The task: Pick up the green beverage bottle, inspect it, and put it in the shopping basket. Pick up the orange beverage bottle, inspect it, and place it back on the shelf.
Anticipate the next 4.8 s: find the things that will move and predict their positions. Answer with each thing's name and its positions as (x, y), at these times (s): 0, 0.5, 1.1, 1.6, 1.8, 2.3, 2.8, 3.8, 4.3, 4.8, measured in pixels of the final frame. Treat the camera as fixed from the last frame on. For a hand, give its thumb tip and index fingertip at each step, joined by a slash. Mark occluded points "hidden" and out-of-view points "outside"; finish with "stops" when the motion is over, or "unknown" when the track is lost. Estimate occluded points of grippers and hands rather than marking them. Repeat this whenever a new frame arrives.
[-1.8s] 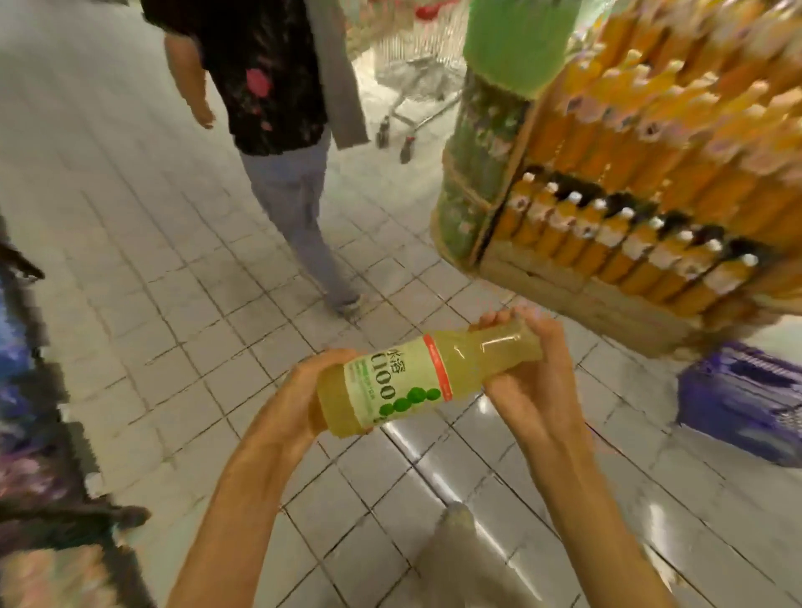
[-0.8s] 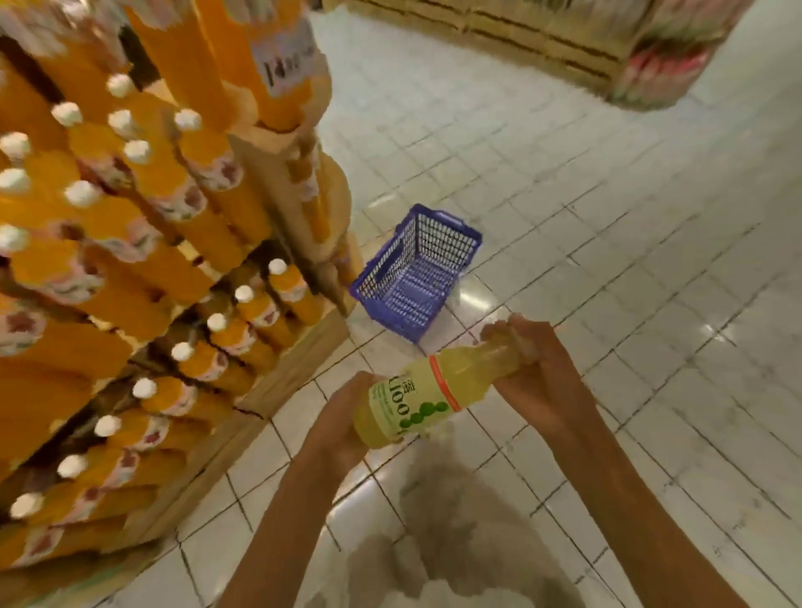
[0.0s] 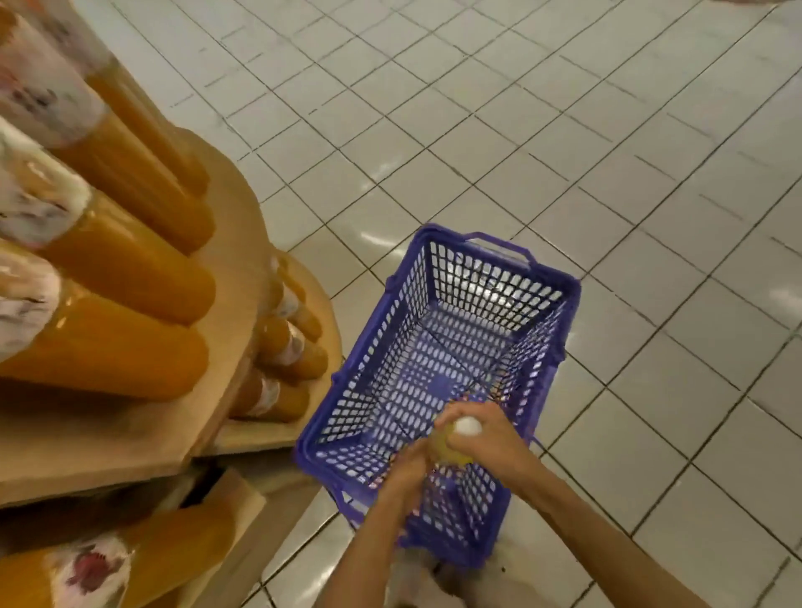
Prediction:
left hand: (433, 455)/(444, 458) (425, 445)/(437, 443) unknown

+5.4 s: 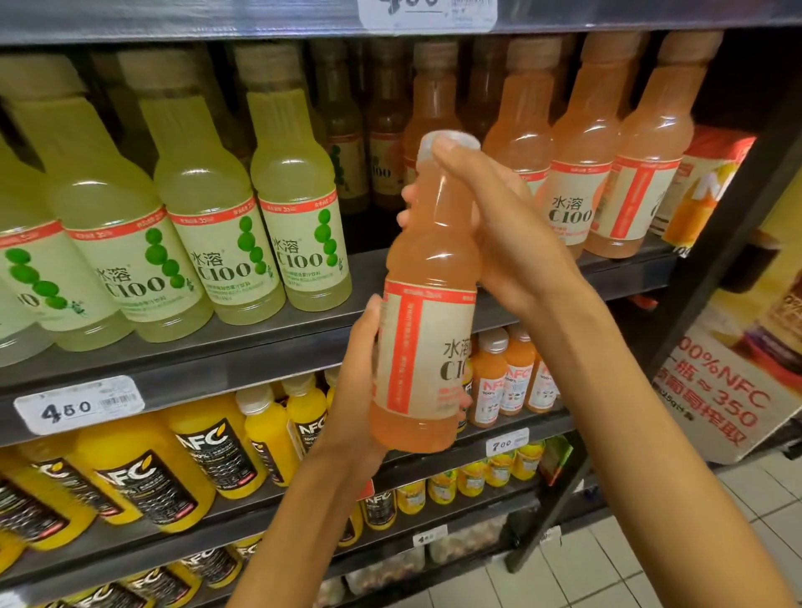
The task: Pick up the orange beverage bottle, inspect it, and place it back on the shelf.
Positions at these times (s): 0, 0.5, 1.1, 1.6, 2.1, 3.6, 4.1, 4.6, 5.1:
orange C100 drink bottle: (430, 298) (452, 285) (452, 293) (468, 277) (462, 288) (459, 270) (448, 275) (470, 278) (463, 256)
left hand: (389, 295)/(459, 329) (407, 298)/(457, 303) (407, 293)/(478, 312) (414, 288)/(471, 295) (435, 292)/(531, 338) (480, 371)/(475, 311) (476, 357)/(432, 283) (493, 381)/(452, 309) (479, 318)/(449, 275)
right hand: (427, 150)/(413, 159) (439, 137)/(436, 147) (450, 133)/(429, 158) (472, 123)/(456, 149) (457, 137)/(427, 151) (428, 123)/(432, 133) (427, 183)/(440, 145) (428, 206)/(441, 114) (456, 113)/(444, 110)

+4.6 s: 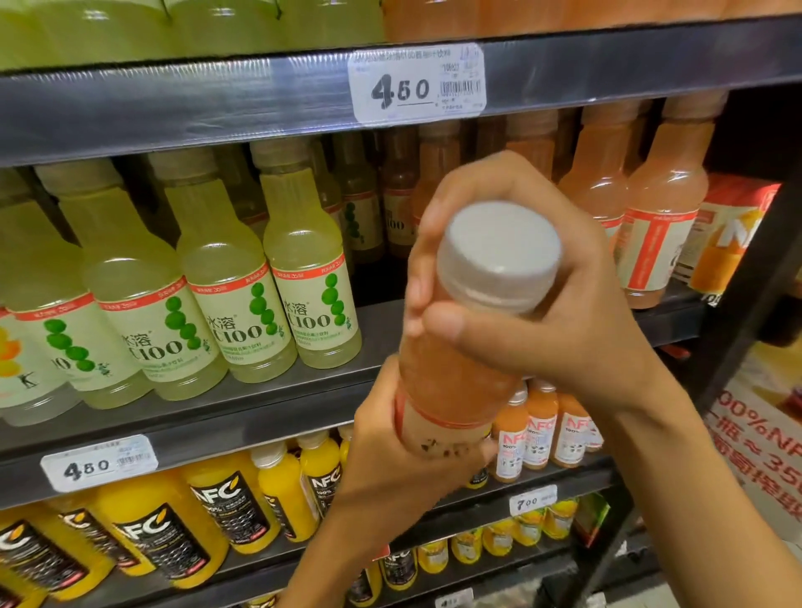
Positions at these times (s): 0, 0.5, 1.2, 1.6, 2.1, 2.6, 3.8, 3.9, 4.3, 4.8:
orange C100 drink bottle: (459, 364) (455, 333) (465, 339) (453, 346) (450, 334) (452, 328) (451, 343) (448, 334) (442, 284) (437, 239)
left hand: (498, 454)/(456, 374) (473, 400)/(452, 340) (442, 364)/(482, 358) (409, 351)/(498, 380) (420, 337)/(517, 373) (410, 368)/(472, 366) unknown
right hand: (412, 296)/(420, 213) (447, 193)/(437, 188) (470, 179)/(458, 198) (446, 193)/(417, 211) (458, 169)/(416, 187) (439, 170)/(421, 187) (435, 213)/(424, 228) (428, 194)/(418, 216) (424, 165)/(417, 189) (442, 166)/(463, 181)

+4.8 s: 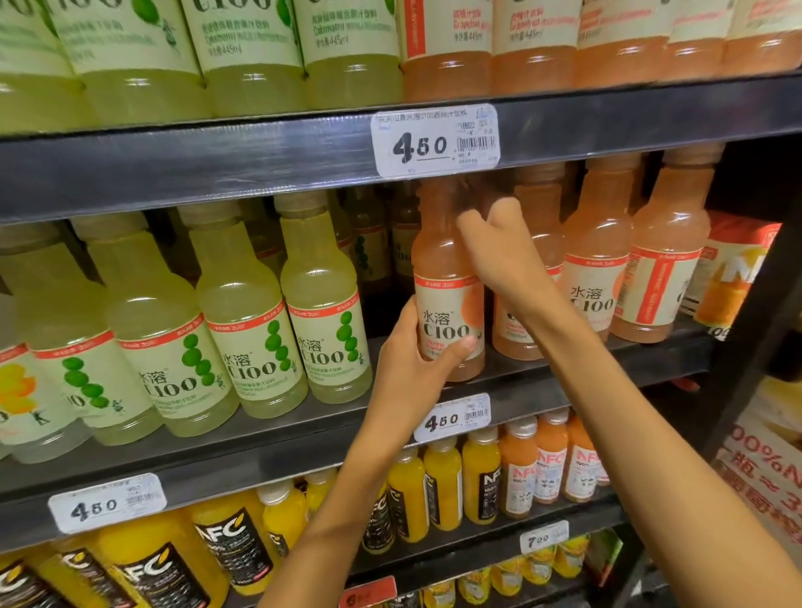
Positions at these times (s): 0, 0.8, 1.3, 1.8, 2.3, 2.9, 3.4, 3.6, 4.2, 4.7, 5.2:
orange C100 drink bottle: (536, 244) (536, 244) (608, 262) (677, 359) (668, 393) (670, 421) (669, 434) (689, 414) (742, 438) outside outside
left hand: (474, 337)/(440, 289) (480, 349)/(447, 303) (507, 309)/(476, 260) (615, 399)/(558, 348) (575, 408)/(549, 395) (519, 412)/(552, 386) (496, 417)/(575, 433) (570, 441)/(582, 418) (640, 453)/(636, 425) outside/(735, 441) (740, 578)/(657, 457)
right hand: (454, 208)/(474, 224) (546, 210)/(565, 179) (526, 202)/(560, 215) (567, 229)/(551, 203) (541, 231)/(519, 242) (554, 205)/(513, 242) (591, 191)/(534, 247) (591, 182)/(510, 229) (596, 211)/(522, 236) (552, 279)/(559, 308) (619, 222)/(578, 187)

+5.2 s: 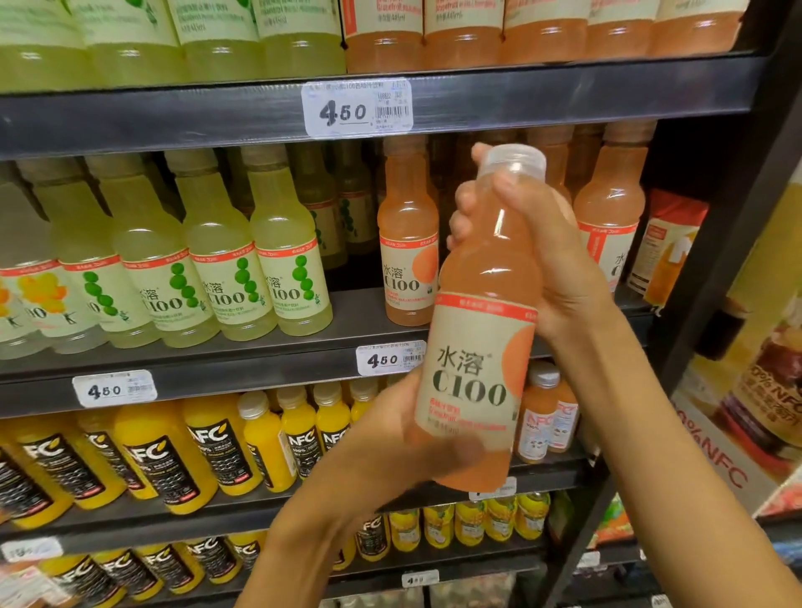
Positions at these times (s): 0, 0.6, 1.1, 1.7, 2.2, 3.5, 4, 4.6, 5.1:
orange C100 drink bottle: (485, 320) (478, 331) (497, 309) (477, 330) (472, 349) hidden (486, 319) (472, 300) (466, 332)
left hand: (500, 445)/(496, 375) (485, 408)/(463, 333) (505, 407)/(480, 332) (469, 371)/(477, 340) (434, 337)/(511, 365) unknown
right hand: (482, 181)/(463, 152) (462, 327)/(457, 259) (496, 205)/(498, 214) (462, 205)/(458, 215) (472, 180)/(436, 209) unknown

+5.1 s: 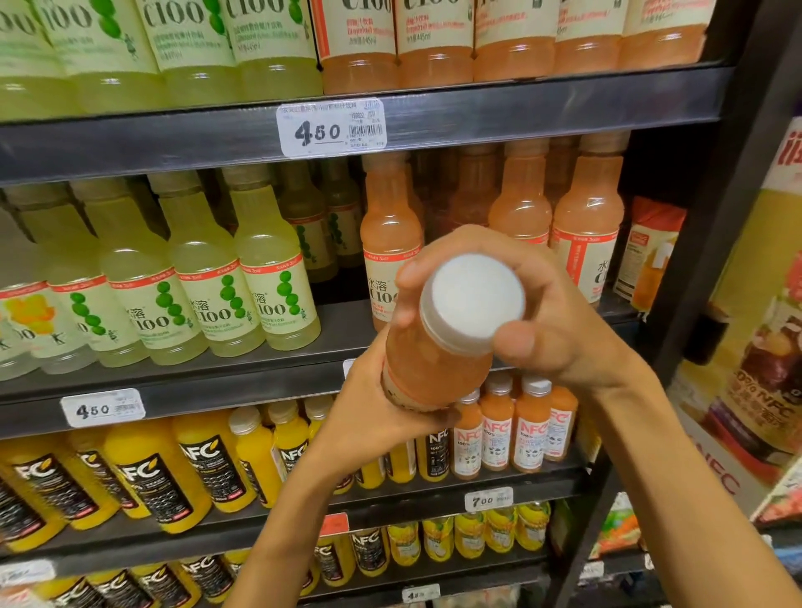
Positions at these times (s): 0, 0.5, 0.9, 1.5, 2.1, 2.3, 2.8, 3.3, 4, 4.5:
orange C100 drink bottle: (441, 345) (459, 337) (463, 351) (452, 340) (445, 332) (452, 323) (456, 323) (460, 324) (468, 269) (458, 247)
left hand: (453, 418)/(434, 336) (482, 436)/(461, 375) (460, 411)/(469, 376) (424, 349)/(490, 367) (412, 341)/(502, 381) (394, 334)/(462, 343) unknown
right hand: (458, 283)/(391, 261) (483, 179)/(427, 201) (462, 195)/(432, 218) (447, 199)/(416, 218) (430, 195)/(412, 203) (425, 197)/(428, 205) unknown

